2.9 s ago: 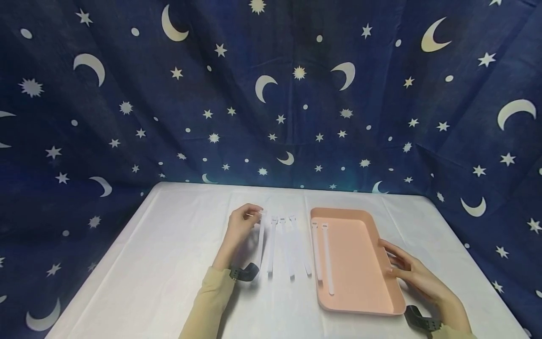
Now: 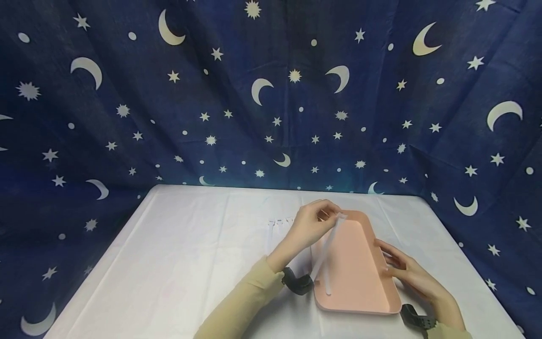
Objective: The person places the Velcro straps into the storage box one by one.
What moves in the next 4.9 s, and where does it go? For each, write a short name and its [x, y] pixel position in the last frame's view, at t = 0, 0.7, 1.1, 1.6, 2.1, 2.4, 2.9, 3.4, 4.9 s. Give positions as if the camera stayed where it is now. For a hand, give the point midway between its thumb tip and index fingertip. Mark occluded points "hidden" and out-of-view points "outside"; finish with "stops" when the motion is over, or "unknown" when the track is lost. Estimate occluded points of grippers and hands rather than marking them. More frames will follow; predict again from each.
white Velcro strap: [326, 249] [339, 245] [342, 249] [337, 253] [337, 256] stops
left hand: [341, 216] [346, 208] [341, 211] [336, 219] [335, 225] [335, 226] [333, 228] [335, 227] [316, 225]

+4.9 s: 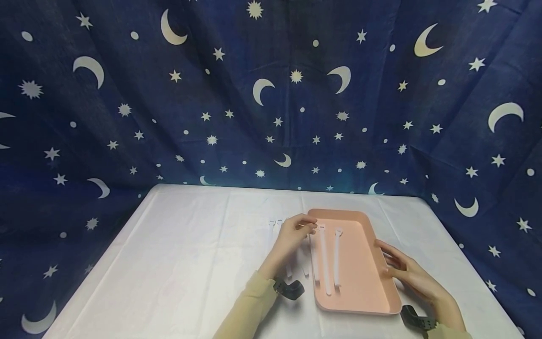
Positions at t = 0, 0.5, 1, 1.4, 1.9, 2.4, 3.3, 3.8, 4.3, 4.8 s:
left hand: [316, 226] [299, 219] [280, 214] [270, 212] stops

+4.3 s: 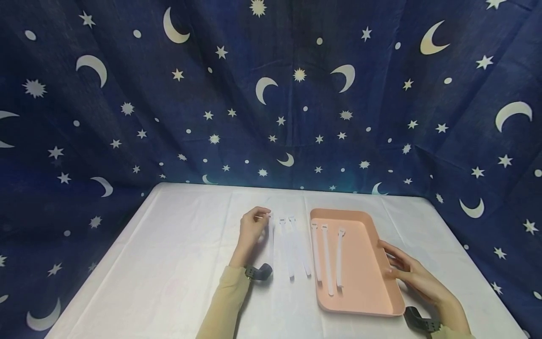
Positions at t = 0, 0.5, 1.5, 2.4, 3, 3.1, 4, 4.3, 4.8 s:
white Velcro strap: [271, 244] [271, 244] [273, 239] [280, 242] [301, 256] [304, 259] [338, 262] [348, 259] [361, 255]
left hand: [270, 216] [273, 216] [276, 210] [285, 205] [307, 215] [311, 217] [346, 216] [355, 211] [368, 208]

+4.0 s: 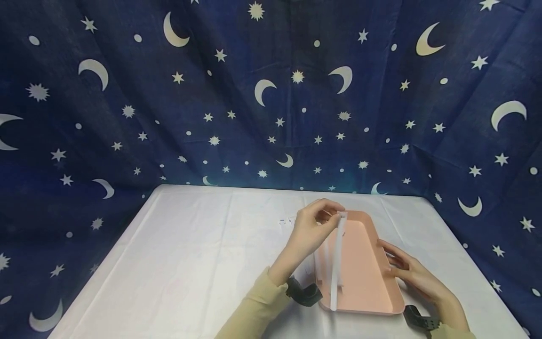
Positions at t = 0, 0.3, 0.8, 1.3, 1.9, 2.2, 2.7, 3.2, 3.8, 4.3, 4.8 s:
white Velcro strap: [337, 260] [347, 257] [359, 253] [361, 251] [358, 253] [356, 254] [354, 253] stops
left hand: [344, 214] [353, 210] [367, 207] [366, 207] [363, 214] [361, 217] [359, 218] [356, 222] [353, 223] [351, 222] [350, 214]

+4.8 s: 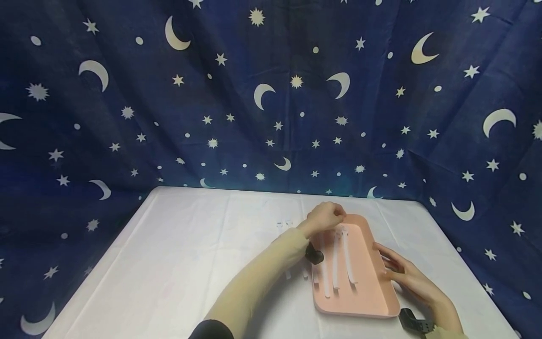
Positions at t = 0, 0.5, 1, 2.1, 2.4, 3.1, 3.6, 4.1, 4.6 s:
white Velcro strap: [279, 230] [279, 230] [279, 230] [279, 230] [279, 230] [279, 230] [279, 230] [279, 230] [283, 251]
left hand: [347, 217] [341, 211] [329, 210] [292, 215] [286, 215] [276, 214] [276, 218] stops

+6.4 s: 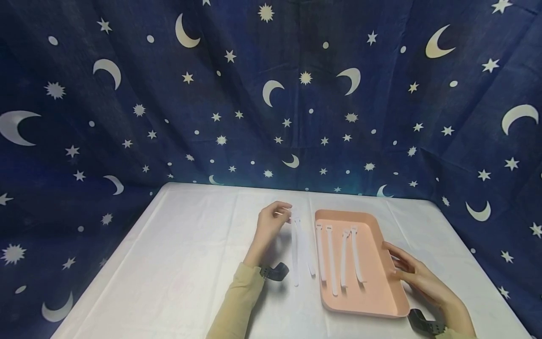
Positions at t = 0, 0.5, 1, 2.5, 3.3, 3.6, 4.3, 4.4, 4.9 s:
white Velcro strap: [295, 247] [296, 243] [297, 243] [356, 260] [374, 259] [373, 261] [373, 265] [371, 266] [369, 268]
left hand: [292, 211] [295, 206] [298, 203] [368, 217] [381, 217] [380, 220] [377, 229] [375, 231] [368, 235]

